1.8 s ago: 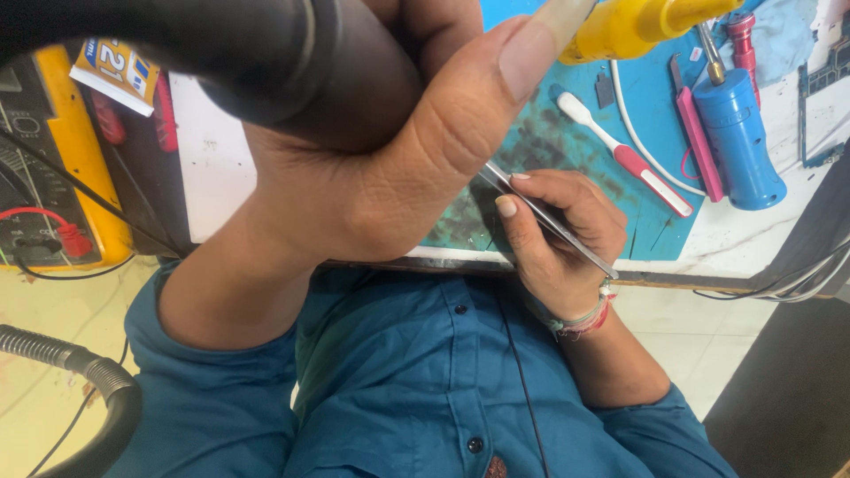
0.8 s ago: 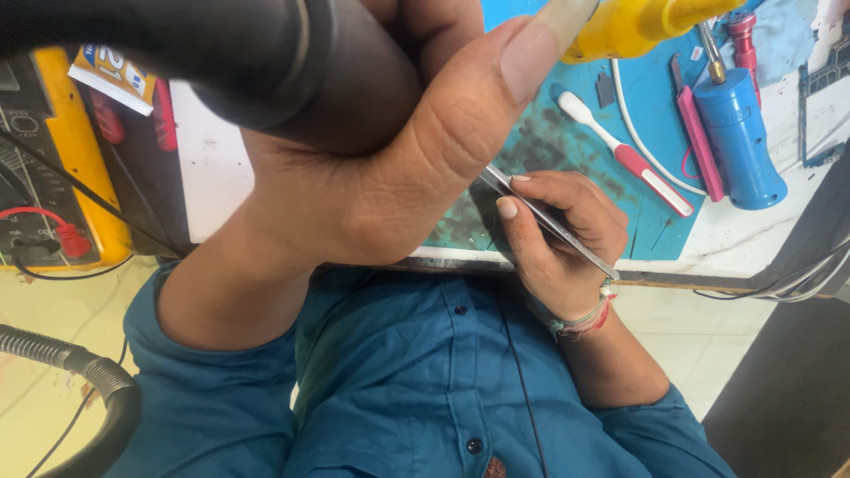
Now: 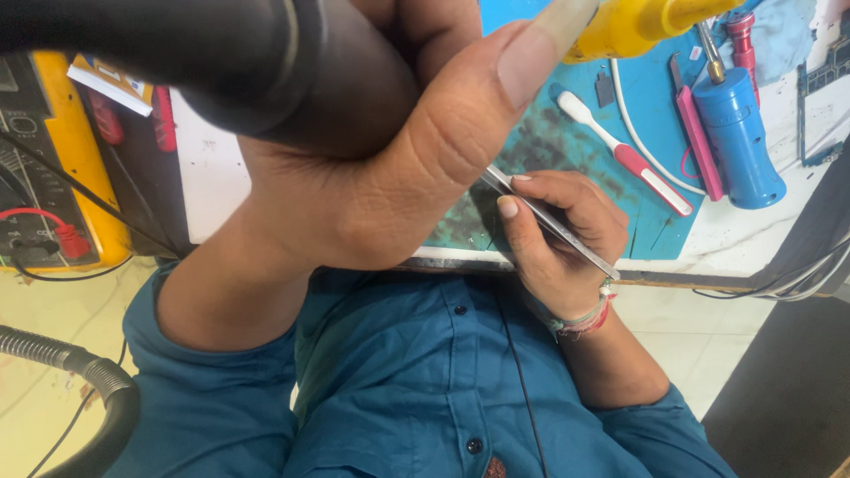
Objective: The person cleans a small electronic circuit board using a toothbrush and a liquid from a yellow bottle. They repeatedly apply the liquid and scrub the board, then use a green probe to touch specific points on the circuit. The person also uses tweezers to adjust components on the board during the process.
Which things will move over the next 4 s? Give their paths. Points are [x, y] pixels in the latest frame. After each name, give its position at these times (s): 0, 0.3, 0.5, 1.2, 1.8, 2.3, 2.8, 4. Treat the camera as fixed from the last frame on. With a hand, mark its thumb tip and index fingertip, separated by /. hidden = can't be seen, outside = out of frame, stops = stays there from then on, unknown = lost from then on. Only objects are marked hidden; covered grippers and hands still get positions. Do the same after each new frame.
black hot air gun with hose: [295, 74] [290, 79] [272, 81] [266, 86] [253, 88] [213, 268] hidden outside
metal tweezers: [549, 220] [550, 220] [550, 220] [549, 220] [552, 218] [556, 204] [561, 180] [559, 177]
left hand: [528, 70]/[535, 49] [525, 66]/[528, 44] [520, 69]/[522, 52] [522, 83]/[537, 69] [466, 127]/[466, 127] [183, 184]/[196, 186] outside outside
right hand: [509, 199]/[523, 184] [510, 197]/[523, 183] [512, 198]/[525, 183] [510, 199]/[525, 184] [513, 196]/[528, 181] [528, 195]/[541, 182] [532, 190]/[541, 177] [527, 188]/[538, 173]

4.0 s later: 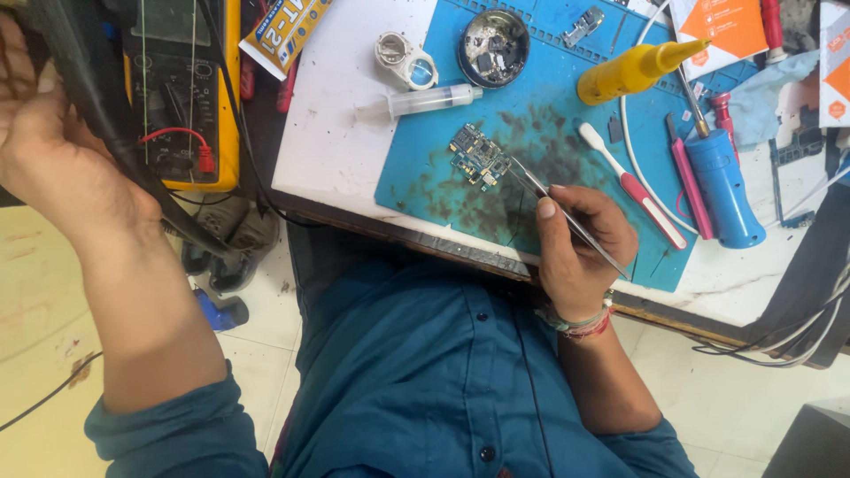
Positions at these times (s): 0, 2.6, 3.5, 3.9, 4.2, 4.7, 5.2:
metal tweezers: [567, 216] [558, 194] stops
left hand: [51, 82]/[10, 12] [456, 190]/[452, 170] [473, 202]/[454, 151] stops

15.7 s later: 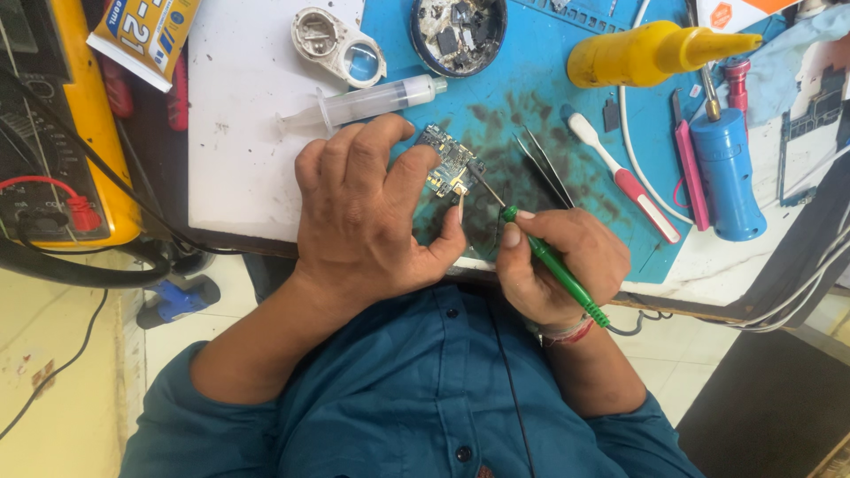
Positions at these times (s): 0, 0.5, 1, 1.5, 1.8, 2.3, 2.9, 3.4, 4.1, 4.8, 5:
small circuit board: [448, 161] [449, 160] [448, 160] [450, 160] [450, 160] [452, 162] [464, 198] [491, 222] [509, 219] [508, 253] [493, 240]
green soldering probe: [541, 250] [547, 251] [547, 253] [556, 255] [557, 252] [564, 248] [597, 428] outside outside outside outside
red and white toothbrush: [620, 174] [620, 174] [620, 174] [620, 174] [620, 174] [620, 174] [620, 174] [620, 174] [620, 174] [617, 151] [607, 188]
left hand: [454, 208]/[428, 153] [454, 207]/[428, 152] [453, 208]/[427, 152] [454, 207]/[428, 151] [454, 207]/[428, 151] [453, 205]/[428, 149] [452, 209]/[429, 149] [453, 209]/[428, 137] [455, 206]/[440, 138] [457, 224]/[450, 136] [458, 219]/[443, 127]
right hand: [514, 218]/[527, 218] [517, 217]/[534, 218] [517, 216]/[530, 215] [521, 214]/[537, 215] [524, 209]/[538, 211] [530, 192]/[546, 189] [522, 265]/[512, 246] outside outside [631, 180]/[654, 161] [615, 223]/[632, 201]

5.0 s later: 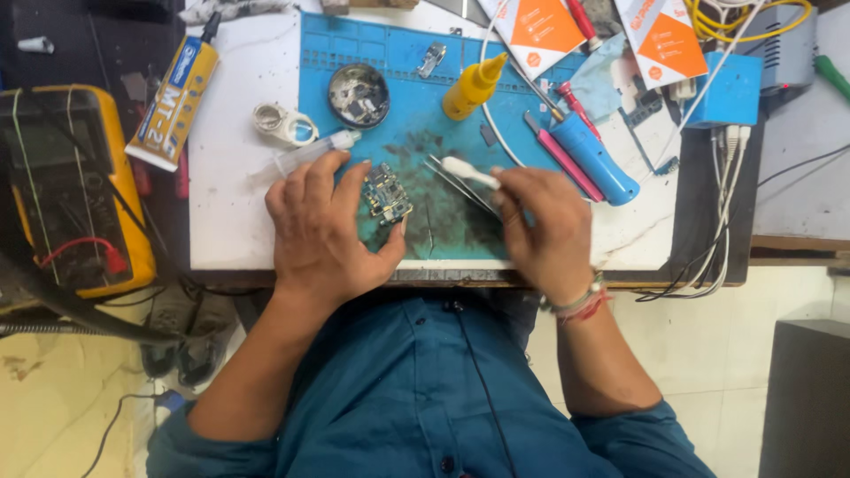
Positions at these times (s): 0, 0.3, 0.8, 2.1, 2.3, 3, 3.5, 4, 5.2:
metal tweezers: [465, 189] [483, 139] [509, 155] stops
small circuit board: [385, 195] [383, 202] [377, 201] [395, 211] [395, 211] [395, 211] [395, 211] [395, 211] [362, 198]
red and white toothbrush: [499, 185] [490, 181] [455, 205] [531, 220] [525, 224] [445, 254] [446, 257] [459, 256] [451, 223]
yellow squeeze bottle: [473, 86] [473, 86] [473, 86] [477, 81] [460, 85] [330, 121] [328, 131] [285, 172] [206, 179]
left hand: [397, 229]/[365, 165] [398, 236]/[371, 170] [400, 238]/[377, 176] [497, 106]/[469, 32] [481, 113]/[467, 63] [306, 133]/[314, 127] [313, 128]/[321, 122] [286, 182]/[287, 144] [384, 245]/[368, 171]
right hand: [499, 196]/[499, 176] [483, 193]/[479, 177] [466, 222]/[444, 215] [544, 222]/[524, 193] [530, 233]/[514, 198] [451, 267]/[425, 233] [452, 269]/[426, 236] [468, 260]/[441, 232] [452, 239]/[433, 214]

